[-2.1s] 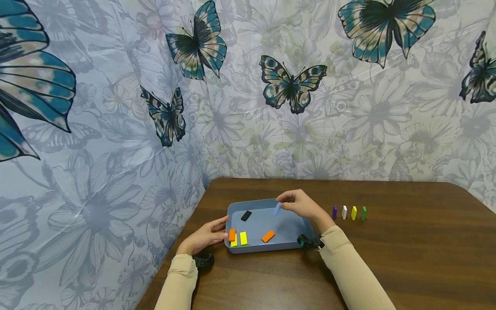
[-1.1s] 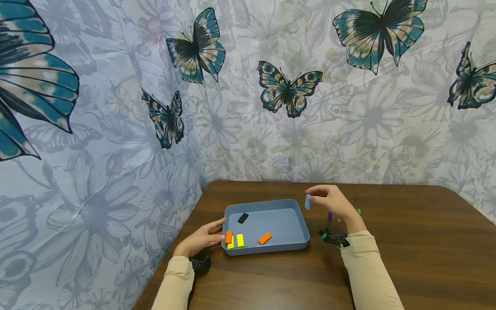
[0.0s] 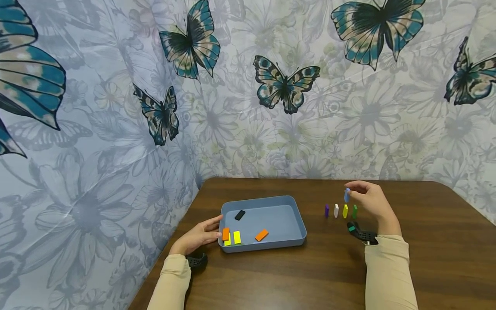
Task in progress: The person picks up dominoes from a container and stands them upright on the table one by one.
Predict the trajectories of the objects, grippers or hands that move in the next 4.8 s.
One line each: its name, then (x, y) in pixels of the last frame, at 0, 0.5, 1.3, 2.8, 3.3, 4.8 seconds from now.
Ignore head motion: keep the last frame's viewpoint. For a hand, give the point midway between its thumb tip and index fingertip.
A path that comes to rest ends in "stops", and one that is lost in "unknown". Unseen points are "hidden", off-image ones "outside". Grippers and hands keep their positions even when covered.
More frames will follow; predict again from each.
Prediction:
light blue domino: (346, 195) (358, 199) (362, 206) (361, 212) stops
right hand: (348, 190) (360, 194) (363, 200) (364, 208) (362, 207) (328, 181)

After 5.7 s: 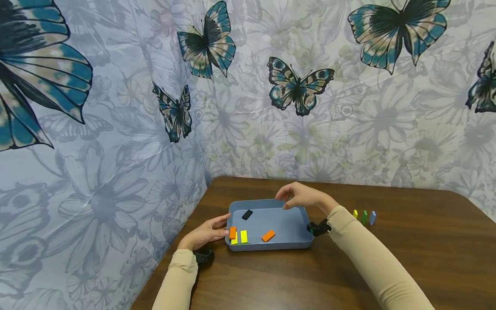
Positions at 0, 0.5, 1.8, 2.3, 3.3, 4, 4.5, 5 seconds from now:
orange domino: (268, 235) (268, 235) (268, 235) (268, 236) (269, 232) (269, 215) (274, 209) (283, 205)
right hand: (280, 204) (274, 222) (274, 233) (273, 237) (274, 231) (274, 216) (279, 210) (288, 205)

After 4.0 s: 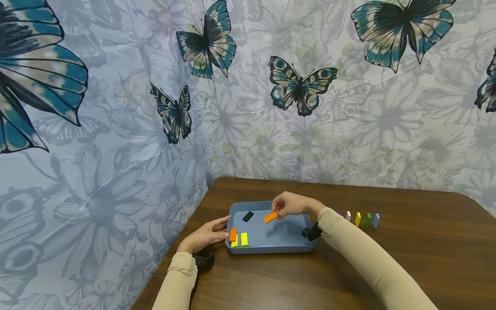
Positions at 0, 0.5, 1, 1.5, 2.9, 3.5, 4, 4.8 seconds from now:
orange domino: (270, 217) (276, 212) (286, 207) (302, 205) (349, 197) (377, 199) (389, 205) (389, 220)
right hand: (276, 218) (281, 213) (290, 208) (307, 204) (350, 193) (379, 195) (391, 202) (392, 218)

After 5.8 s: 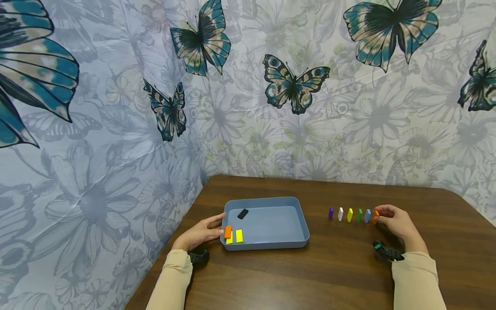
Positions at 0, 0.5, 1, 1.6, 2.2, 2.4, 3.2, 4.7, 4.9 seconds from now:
right hand: (377, 216) (379, 211) (378, 199) (321, 193) (268, 198) (260, 200) (246, 211) (248, 223) (249, 223)

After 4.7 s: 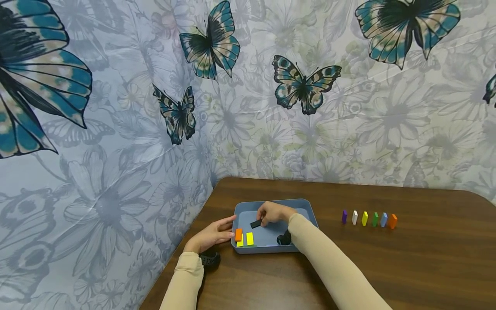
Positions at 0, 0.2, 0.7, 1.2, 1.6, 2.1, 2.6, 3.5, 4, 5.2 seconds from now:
black domino: (257, 223) (257, 223) (259, 215) (262, 209) (264, 208) (274, 209) (290, 209) (320, 215) (340, 223) (344, 232)
right hand: (259, 226) (260, 225) (262, 217) (265, 212) (267, 209) (279, 210) (295, 209) (327, 214) (341, 217) (344, 227)

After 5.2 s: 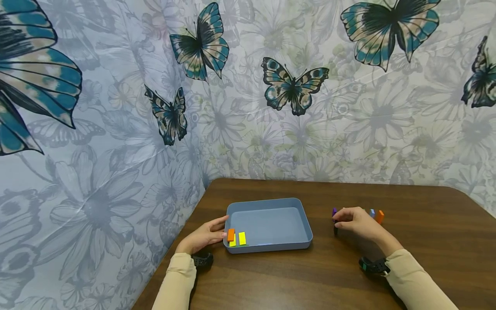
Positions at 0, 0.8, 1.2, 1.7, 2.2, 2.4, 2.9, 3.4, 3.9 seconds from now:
right hand: (335, 224) (335, 226) (335, 226) (336, 220) (309, 213) (292, 209) (261, 209) (243, 217) (238, 230)

